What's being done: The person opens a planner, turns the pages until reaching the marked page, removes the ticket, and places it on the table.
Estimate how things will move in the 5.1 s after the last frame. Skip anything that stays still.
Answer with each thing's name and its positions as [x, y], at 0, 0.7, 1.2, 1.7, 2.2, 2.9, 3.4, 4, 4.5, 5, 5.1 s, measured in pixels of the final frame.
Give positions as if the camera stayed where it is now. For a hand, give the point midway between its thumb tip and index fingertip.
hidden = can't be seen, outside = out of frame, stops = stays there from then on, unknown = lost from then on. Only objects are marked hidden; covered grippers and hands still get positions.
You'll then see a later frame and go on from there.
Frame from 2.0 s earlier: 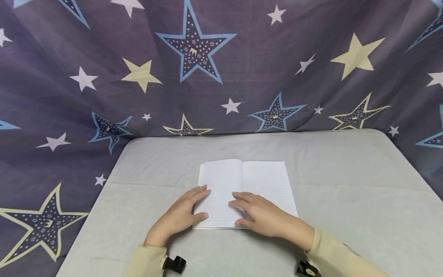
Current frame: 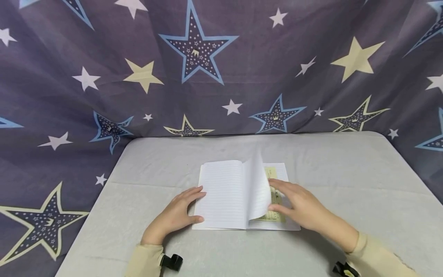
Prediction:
yellow paper ticket: [273, 195] [273, 195] [273, 195] [273, 195] [267, 194] [268, 192] [283, 183] [315, 175] stops
left hand: [200, 205] [189, 197] [205, 205] stops
right hand: [263, 193] [228, 213] [228, 217] [251, 190] [270, 170] [266, 171] [283, 159] [314, 154] [311, 155] [313, 158] [309, 165]

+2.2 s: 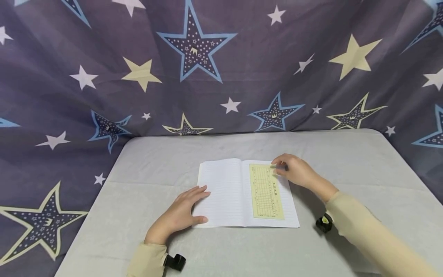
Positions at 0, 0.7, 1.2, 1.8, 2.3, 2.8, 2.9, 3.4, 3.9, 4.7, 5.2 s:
yellow paper ticket: [267, 192] [267, 190] [282, 181] [313, 173] stops
right hand: [268, 168] [265, 169] [281, 157] [312, 151] [310, 153] [311, 156] [307, 163] [284, 197] [284, 204] stops

